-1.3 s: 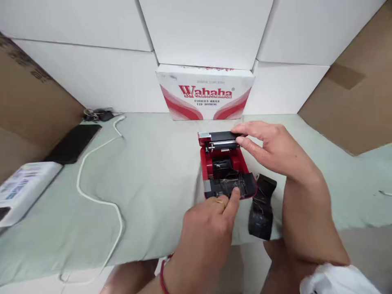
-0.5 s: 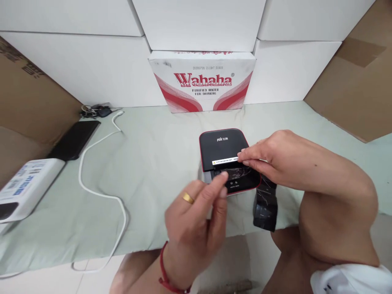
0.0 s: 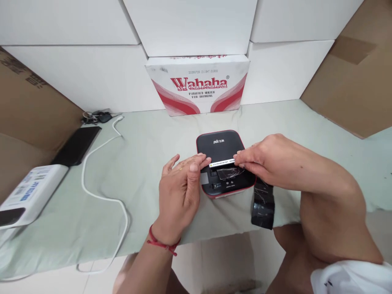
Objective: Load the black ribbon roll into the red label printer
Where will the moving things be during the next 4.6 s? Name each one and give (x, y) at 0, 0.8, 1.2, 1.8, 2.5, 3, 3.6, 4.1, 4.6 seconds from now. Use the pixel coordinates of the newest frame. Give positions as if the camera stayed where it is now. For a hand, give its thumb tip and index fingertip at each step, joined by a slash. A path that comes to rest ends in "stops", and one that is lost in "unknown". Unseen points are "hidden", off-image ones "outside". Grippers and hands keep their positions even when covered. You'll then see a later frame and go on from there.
black ribbon roll: (229, 172) (229, 172) (230, 169) (222, 162) (171, 176) (177, 200) (183, 188) (174, 201) (174, 201)
black ribbon roll: (263, 203) (263, 203) (263, 203) (263, 203) (263, 203) (263, 203) (263, 203) (272, 182) (230, 169)
left hand: (194, 162)/(213, 160) (210, 174)/(202, 140) (208, 176)/(184, 136) (210, 173)/(199, 149) (171, 151)/(197, 164) (188, 173)/(177, 171) (182, 172)/(177, 164) (191, 169)/(194, 165) (207, 190)/(215, 172)
right hand: (246, 162)/(250, 177) (247, 180)/(232, 168) (243, 167)/(238, 173) (232, 156)/(235, 165) (185, 184)/(185, 203) (198, 205)/(188, 203) (278, 163)/(278, 160) (278, 170)/(275, 167) (238, 154)/(229, 152)

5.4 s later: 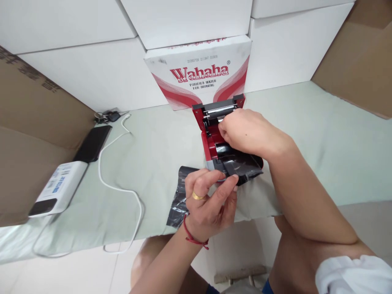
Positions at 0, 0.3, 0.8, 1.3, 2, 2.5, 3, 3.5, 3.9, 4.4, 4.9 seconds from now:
red and black label printer: (214, 139) (214, 139) (224, 140) (227, 144) (227, 151) (229, 147) (230, 150) (222, 144) stops
black ribbon roll: (183, 189) (183, 189) (183, 189) (183, 189) (183, 189) (183, 189) (183, 189) (183, 189) (183, 189) (190, 187) (181, 179)
black ribbon roll: (232, 158) (230, 158) (231, 161) (233, 164) (237, 166) (237, 166) (233, 177) (229, 161) (235, 163) (235, 162) (300, 167)
left hand: (226, 184)/(237, 179) (232, 181)/(237, 172) (226, 185)/(240, 178) (230, 184)/(243, 178) (204, 169)/(210, 143) (210, 162)/(208, 147) (210, 164)/(184, 130) (210, 165)/(194, 134) (189, 163)/(194, 153) (186, 178)/(196, 169) (180, 161)/(182, 158)
right hand: (231, 135)/(229, 143) (231, 136)/(234, 148) (223, 123)/(207, 113) (232, 118)/(225, 102) (250, 153)/(237, 148) (249, 164)/(236, 151) (245, 180)/(232, 176) (242, 177)/(228, 177) (238, 144)/(233, 148) (236, 148)/(228, 149) (260, 149)/(257, 141)

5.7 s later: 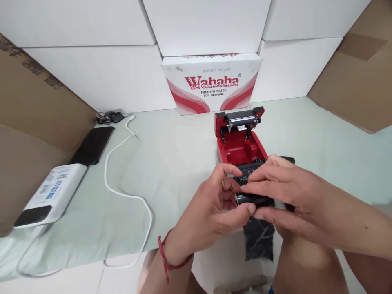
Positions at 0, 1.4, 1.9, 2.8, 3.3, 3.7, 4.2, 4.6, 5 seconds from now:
red and black label printer: (241, 149) (241, 149) (237, 149) (244, 155) (241, 157) stops
black ribbon roll: (254, 202) (238, 155) (253, 168) (258, 162) (259, 168) (258, 179) (244, 157) (235, 156) (206, 161)
left hand: (258, 207)/(242, 180) (253, 183)/(262, 176) (259, 187)/(267, 182) (223, 172)/(236, 157) (229, 168)/(217, 142) (231, 167)/(208, 137) (234, 166)/(223, 148) (189, 152)/(185, 156) (157, 158)/(151, 163)
right hand: (254, 213)/(236, 200) (262, 108)/(253, 101) (266, 146)/(250, 137) (272, 159)/(254, 159) (279, 185)/(262, 160) (267, 186)/(254, 173) (270, 162)/(265, 163) (248, 155)/(253, 140) (202, 140)/(199, 148)

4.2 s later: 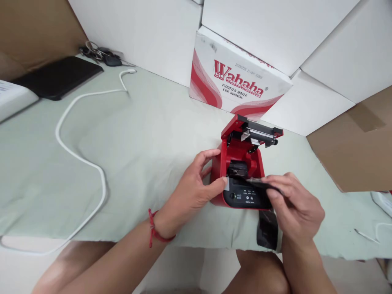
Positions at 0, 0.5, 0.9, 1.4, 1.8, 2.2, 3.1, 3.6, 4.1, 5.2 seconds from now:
black ribbon roll: (240, 171) (241, 169) (205, 161) (196, 187) stops
black ribbon roll: (267, 229) (267, 229) (267, 229) (267, 229) (269, 217) (291, 194) (254, 194) (257, 199) (260, 194) (248, 197)
left hand: (230, 178)/(224, 153) (187, 142)/(180, 143) (145, 132)/(135, 135) (189, 150)/(187, 148) (199, 153)/(197, 152) (201, 153)/(199, 153) (240, 204)/(255, 206) (243, 217)/(257, 216) (227, 176)/(245, 162) (224, 179)/(223, 138)
right hand: (266, 188)/(262, 188) (279, 185)/(273, 163) (225, 140)/(212, 146) (299, 196)/(290, 193) (281, 206)/(274, 195) (297, 202)/(288, 187) (268, 146)/(260, 146) (283, 161)/(274, 145) (276, 188)/(261, 176) (270, 241)/(249, 210)

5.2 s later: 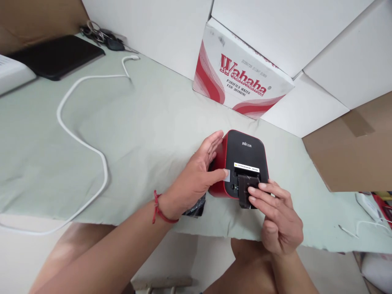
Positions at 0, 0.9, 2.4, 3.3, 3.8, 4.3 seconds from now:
black ribbon roll: (196, 207) (204, 173) (192, 140) (244, 193) (245, 161) (241, 164)
black ribbon roll: (247, 189) (243, 174) (276, 196) (264, 227) stops
left hand: (226, 171)/(226, 133) (204, 163)/(206, 151) (199, 138)/(196, 134) (250, 207)/(247, 178) (235, 211)/(253, 195) (245, 200)/(256, 197)
right hand: (266, 229)/(248, 200) (262, 215)/(248, 200) (279, 189)/(276, 184) (253, 203)/(239, 181) (247, 162)/(241, 153) (242, 157)/(233, 149)

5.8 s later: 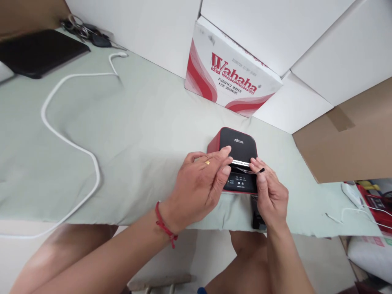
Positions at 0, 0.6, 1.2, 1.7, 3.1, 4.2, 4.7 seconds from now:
black ribbon roll: (248, 170) (238, 180) (240, 180) (238, 166) (225, 170) (139, 156) (139, 156)
black ribbon roll: (257, 216) (257, 216) (257, 216) (257, 216) (257, 216) (260, 199) (256, 166)
left hand: (226, 166)/(236, 151) (223, 170)/(218, 136) (220, 167)/(212, 126) (218, 164)/(218, 144) (174, 157)/(175, 157) (183, 156)/(190, 155) (190, 159)/(200, 160)
right hand: (258, 177)/(248, 165) (248, 203)/(239, 189) (252, 201)/(241, 199) (256, 201)/(246, 199) (238, 180)/(221, 165) (261, 186)/(255, 178) (257, 163)/(252, 151)

